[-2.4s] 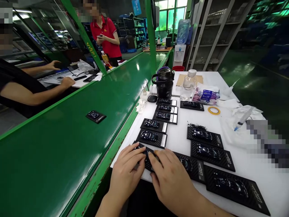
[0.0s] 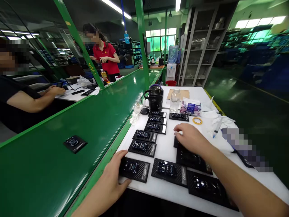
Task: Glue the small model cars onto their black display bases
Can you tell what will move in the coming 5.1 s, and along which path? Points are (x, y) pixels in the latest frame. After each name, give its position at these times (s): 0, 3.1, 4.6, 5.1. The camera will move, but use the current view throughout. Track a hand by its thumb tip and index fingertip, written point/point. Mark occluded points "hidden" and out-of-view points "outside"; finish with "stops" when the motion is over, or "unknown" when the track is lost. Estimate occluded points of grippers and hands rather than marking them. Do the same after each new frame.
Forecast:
model car on black base: (169, 171) (169, 171) (147, 175) (147, 175)
left hand: (127, 175)/(128, 152) (162, 206)/(159, 214) (146, 176)/(148, 174) (146, 174)/(144, 163)
right hand: (177, 134)/(174, 133) (175, 207)/(171, 204) (158, 189)/(151, 177) (159, 190)/(152, 177)

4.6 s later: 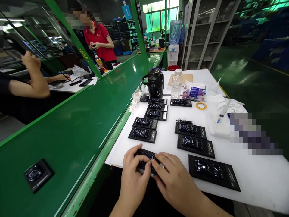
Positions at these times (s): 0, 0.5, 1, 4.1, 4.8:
model car on black base: (147, 160) (147, 160) (147, 160) (32, 167) (32, 167)
left hand: (146, 161)/(147, 160) (146, 159)/(143, 149) (147, 159)/(144, 148) unknown

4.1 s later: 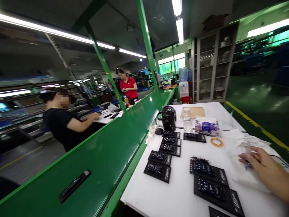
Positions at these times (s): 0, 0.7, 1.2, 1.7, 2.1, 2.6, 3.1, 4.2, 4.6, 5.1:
model car on black base: hidden hidden outside outside outside outside (183, 177) (200, 147) stops
model car on black base: (157, 171) (157, 171) (157, 171) (157, 171) (157, 171) (157, 171) (157, 171) (161, 170) (160, 180) (156, 185)
glue syringe with blue tip: hidden hidden outside (264, 215) (257, 212) (258, 211) (256, 155) (249, 155) stops

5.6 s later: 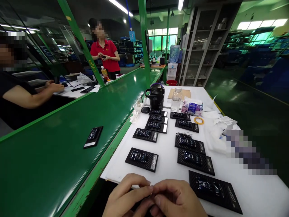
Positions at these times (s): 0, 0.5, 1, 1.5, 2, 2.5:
left hand: (147, 196)/(155, 193) (147, 188)/(151, 192) (146, 188)/(147, 193) (148, 186)/(149, 195) (140, 160)/(143, 159) (140, 159)/(140, 159)
right hand: (149, 195)/(151, 191) (158, 194)/(152, 186) (153, 189)/(151, 195) (156, 189)/(153, 200) (152, 175)/(148, 158) (151, 176)/(144, 161)

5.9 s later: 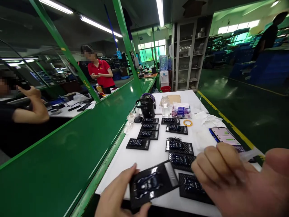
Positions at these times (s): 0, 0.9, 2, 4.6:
model car on black base: hidden (169, 192) (177, 124) (190, 123)
glue syringe with blue tip: (246, 156) (233, 171) (210, 133) (198, 145)
right hand: (280, 145)/(242, 173) (244, 152)/(233, 191) (209, 124)/(204, 129) (150, 215)/(146, 216)

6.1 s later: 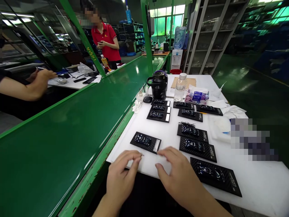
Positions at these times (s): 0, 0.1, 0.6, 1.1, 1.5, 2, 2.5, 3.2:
left hand: (139, 158)/(142, 158) (137, 148)/(141, 146) (143, 144)/(147, 144) (144, 142)/(143, 139) (144, 139)/(141, 132) (144, 141)/(142, 134) (145, 142)/(143, 134) (143, 141)/(140, 129)
right hand: (158, 165)/(154, 154) (156, 158)/(154, 139) (155, 156)/(149, 143) (153, 157)/(147, 143) (150, 157)/(147, 141) (154, 157)/(149, 143) (154, 158)/(147, 145) (153, 159)/(146, 146)

